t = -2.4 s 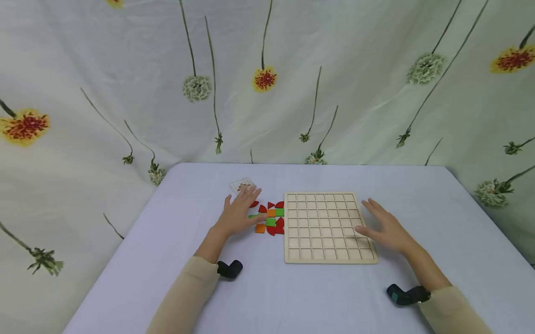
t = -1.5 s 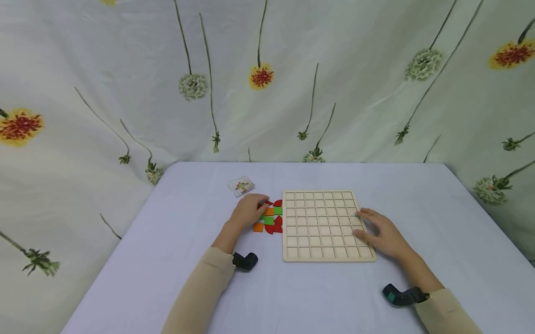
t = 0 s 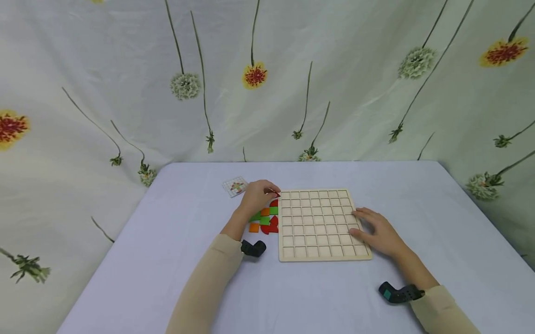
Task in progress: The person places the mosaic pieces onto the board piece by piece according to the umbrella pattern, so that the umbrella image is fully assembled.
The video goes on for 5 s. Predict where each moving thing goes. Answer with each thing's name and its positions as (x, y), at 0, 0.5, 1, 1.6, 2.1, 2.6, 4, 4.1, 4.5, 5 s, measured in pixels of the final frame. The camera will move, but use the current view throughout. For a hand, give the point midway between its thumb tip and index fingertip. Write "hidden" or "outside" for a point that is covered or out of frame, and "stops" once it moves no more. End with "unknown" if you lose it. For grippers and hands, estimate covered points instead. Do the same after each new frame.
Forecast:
red triangle mosaic piece: (275, 194) (295, 191) (307, 192) (313, 192) stops
left hand: (268, 193) (287, 191) (299, 191) (304, 190) (305, 192) (305, 193) (287, 194) (283, 195) (273, 197) (244, 197)

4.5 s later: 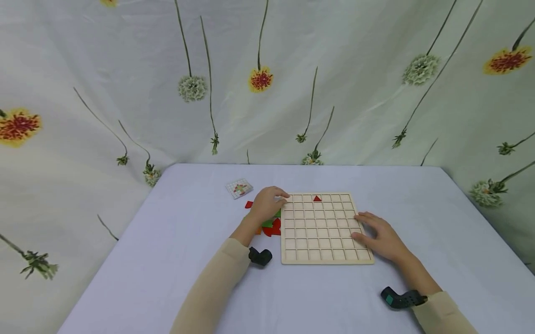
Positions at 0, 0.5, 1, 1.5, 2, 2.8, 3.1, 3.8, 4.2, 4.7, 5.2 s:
red quarter-circle mosaic piece: (249, 205) (249, 205) (249, 205) (251, 205) (253, 204) (275, 198) (285, 200) (302, 203) (306, 205) stops
left hand: (277, 199) (248, 198) (240, 204) (242, 205) (245, 202) (267, 195) (276, 197) (293, 200) (298, 201) (302, 201) (306, 202)

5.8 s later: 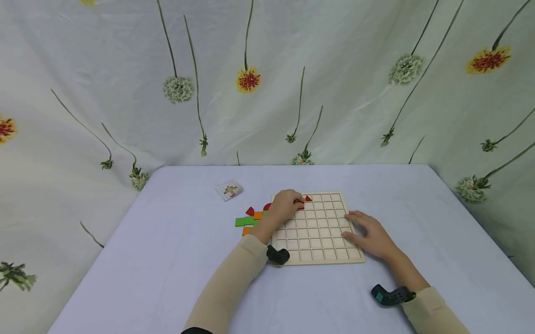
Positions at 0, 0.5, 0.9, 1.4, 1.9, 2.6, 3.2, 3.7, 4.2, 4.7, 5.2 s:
green square mosaic piece: (240, 222) (240, 222) (240, 222) (240, 222) (240, 222) (240, 222) (240, 222) (242, 215) (258, 208) (273, 206) (289, 204)
left hand: (294, 203) (293, 204) (284, 202) (260, 205) (243, 210) (230, 220) (231, 222) (233, 216) (249, 209) (265, 206) (282, 204)

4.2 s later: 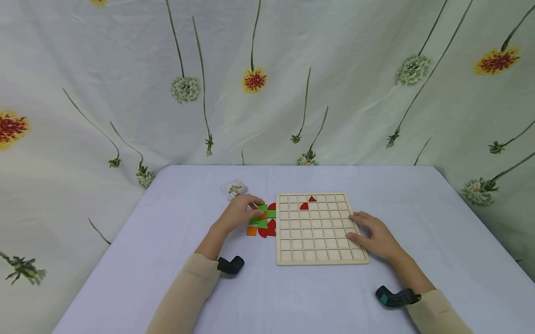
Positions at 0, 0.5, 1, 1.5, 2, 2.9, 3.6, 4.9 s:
green square mosaic piece: (262, 208) (278, 206) (294, 204) (309, 204) (313, 204) stops
left hand: (254, 209) (270, 206) (286, 204) (302, 203) (305, 204) (306, 205) (300, 204) (248, 206)

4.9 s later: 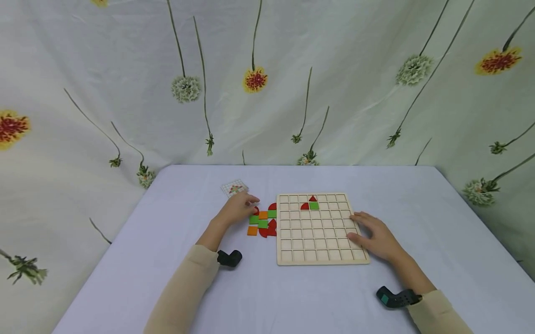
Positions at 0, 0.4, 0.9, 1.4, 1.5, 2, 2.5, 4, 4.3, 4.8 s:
red quarter-circle mosaic piece: (256, 211) (255, 211) (255, 208) (264, 203) (268, 201) (285, 198) (302, 198) (325, 205) stops
left hand: (248, 206) (247, 210) (247, 207) (258, 201) (261, 201) (278, 197) (294, 195) (315, 202) stops

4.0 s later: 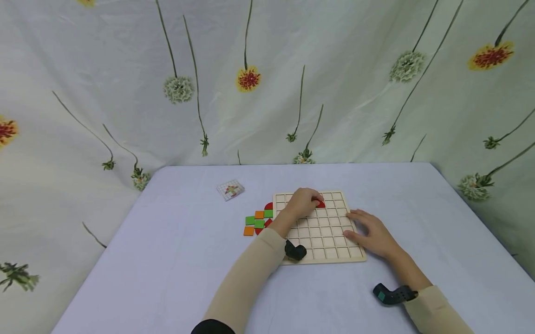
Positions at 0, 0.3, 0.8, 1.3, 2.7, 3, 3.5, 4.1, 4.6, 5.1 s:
red quarter-circle mosaic piece: (268, 206) (268, 206) (268, 206) (268, 206) (268, 206) (269, 204) (271, 205) (282, 207) (292, 212) (291, 214)
left hand: (311, 201) (310, 201) (308, 201) (293, 201) (262, 205) (261, 206) (262, 202) (274, 204) (283, 208) (284, 209)

